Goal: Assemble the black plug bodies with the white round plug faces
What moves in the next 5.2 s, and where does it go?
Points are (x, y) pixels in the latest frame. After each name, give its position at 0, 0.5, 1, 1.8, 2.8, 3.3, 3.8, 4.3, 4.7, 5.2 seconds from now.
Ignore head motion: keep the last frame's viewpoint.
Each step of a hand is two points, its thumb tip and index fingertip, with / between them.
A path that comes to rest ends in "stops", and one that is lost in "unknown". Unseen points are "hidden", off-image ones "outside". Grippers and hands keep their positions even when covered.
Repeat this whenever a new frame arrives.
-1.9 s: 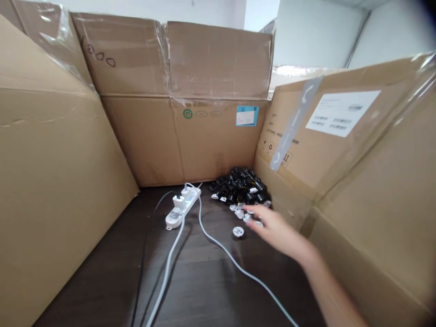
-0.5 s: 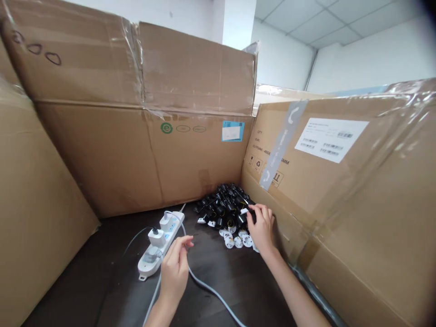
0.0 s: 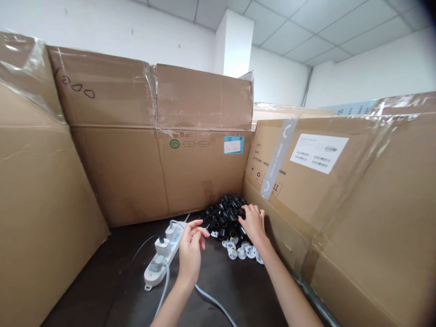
white round plug face: (241, 220) (235, 217) (210, 278) (209, 277) (212, 276) (213, 272) (212, 270) (213, 273) stops
black plug body with stem: hidden (237, 199) (209, 254) (204, 261) (206, 261) (210, 264) stops
left hand: (203, 230)/(203, 223) (210, 236)/(213, 235) (198, 262)/(197, 248) (200, 260)/(203, 251) (205, 266)/(208, 253) (217, 277)/(214, 256) (209, 269)/(210, 254) (209, 267)/(212, 256) (209, 268)/(213, 258) (207, 270)/(212, 262)
right hand: (243, 213)/(242, 208) (239, 203)/(243, 201) (210, 263)/(213, 255) (217, 276)/(216, 276) (217, 270)/(213, 265) (220, 268)/(215, 269) (220, 269)/(219, 272) (221, 269)/(219, 273) (221, 270)/(219, 274) (221, 272)/(222, 281)

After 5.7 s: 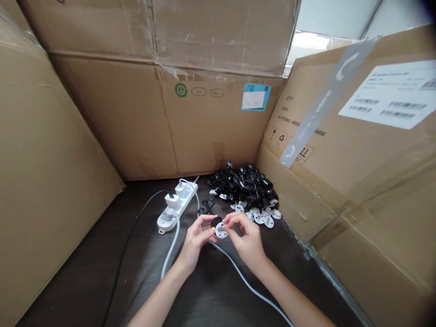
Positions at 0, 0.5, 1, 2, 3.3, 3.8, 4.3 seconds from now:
right hand: (226, 226)/(230, 230) (228, 227)/(226, 231) (228, 225)/(227, 228) (226, 223)/(219, 214) stops

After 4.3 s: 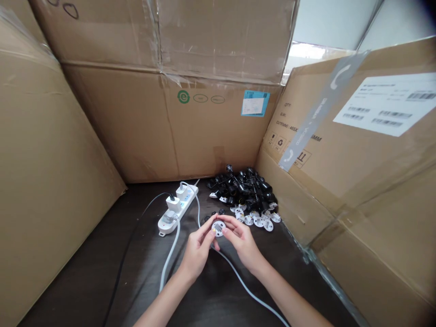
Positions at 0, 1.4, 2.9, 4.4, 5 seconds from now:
left hand: (215, 229)/(216, 215) (217, 230)/(216, 213) (221, 238)/(225, 222) (216, 233)/(222, 221) (213, 229)/(220, 217)
right hand: (221, 228)/(218, 217) (222, 229)/(217, 216) (212, 249)/(208, 226) (214, 244)/(211, 235) (215, 239)/(211, 225)

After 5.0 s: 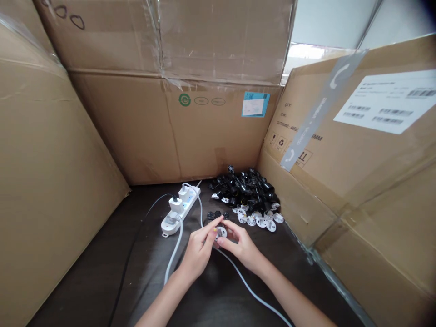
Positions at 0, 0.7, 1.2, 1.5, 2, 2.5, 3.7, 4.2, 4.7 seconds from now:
black plug body with stem: (218, 221) (219, 221) (219, 218) (217, 218) (221, 220) (220, 224) (219, 224) (213, 220) (117, 202)
left hand: (216, 229)/(222, 218) (217, 232)/(223, 220) (217, 236)/(225, 220) (217, 236)/(224, 221) (216, 235)/(224, 219) (216, 233)/(223, 220) (214, 232)/(213, 210) (216, 231)/(211, 212) (120, 208)/(116, 203)
right hand: (218, 239)/(214, 225) (220, 235)/(215, 228) (221, 237)/(215, 226) (220, 238)/(215, 228) (219, 238)/(215, 225) (219, 237)/(215, 229) (220, 238)/(218, 214) (226, 245)/(217, 218) (228, 239)/(223, 218)

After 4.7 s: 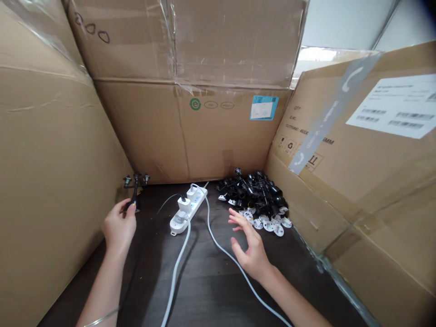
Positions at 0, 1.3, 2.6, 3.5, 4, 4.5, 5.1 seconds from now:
black plug body with stem: (132, 199) (143, 201) stops
black plug body with stem: hidden hidden hidden (229, 239) (213, 223) (214, 222) (217, 226)
white round plug face: hidden hidden hidden (271, 225) (269, 225) (252, 217) (228, 230)
left hand: (133, 205)/(129, 200) (146, 213)/(143, 209) (183, 215)/(187, 199) (234, 252)/(234, 232) (211, 225)/(214, 213) (212, 223)/(213, 214) (221, 229)/(221, 218)
right hand: (235, 240)/(230, 219) (237, 236)/(228, 225) (279, 205)/(269, 197) (229, 226)/(226, 240) (272, 227)/(270, 226) (256, 219)/(257, 222) (233, 241)/(228, 238)

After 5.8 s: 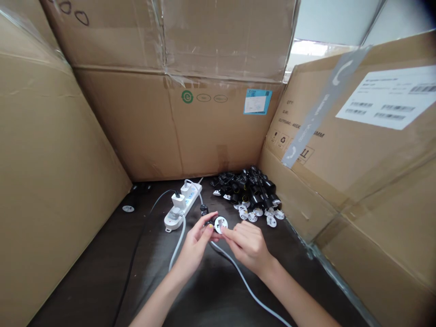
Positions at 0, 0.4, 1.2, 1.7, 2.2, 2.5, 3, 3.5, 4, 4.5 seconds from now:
white round plug face: (221, 224) (218, 224) (221, 231) (222, 231) (220, 231) (216, 229) (220, 231) (219, 233) (219, 235) (219, 231)
left hand: (215, 224)/(217, 214) (218, 227)/(217, 213) (219, 231)/(217, 216) (220, 234)/(220, 224) (224, 238)/(220, 224) (218, 233)/(216, 221) (217, 232)/(218, 222) (217, 232)/(219, 224) (217, 234)/(218, 228) (216, 232)/(217, 221)
right hand: (227, 235)/(221, 231) (226, 235)/(218, 230) (225, 226)/(220, 222) (224, 225)/(223, 227) (224, 225)/(224, 227) (221, 231)/(219, 226) (222, 232)/(221, 226) (222, 231)/(221, 227) (222, 235)/(220, 229) (223, 230)/(221, 226)

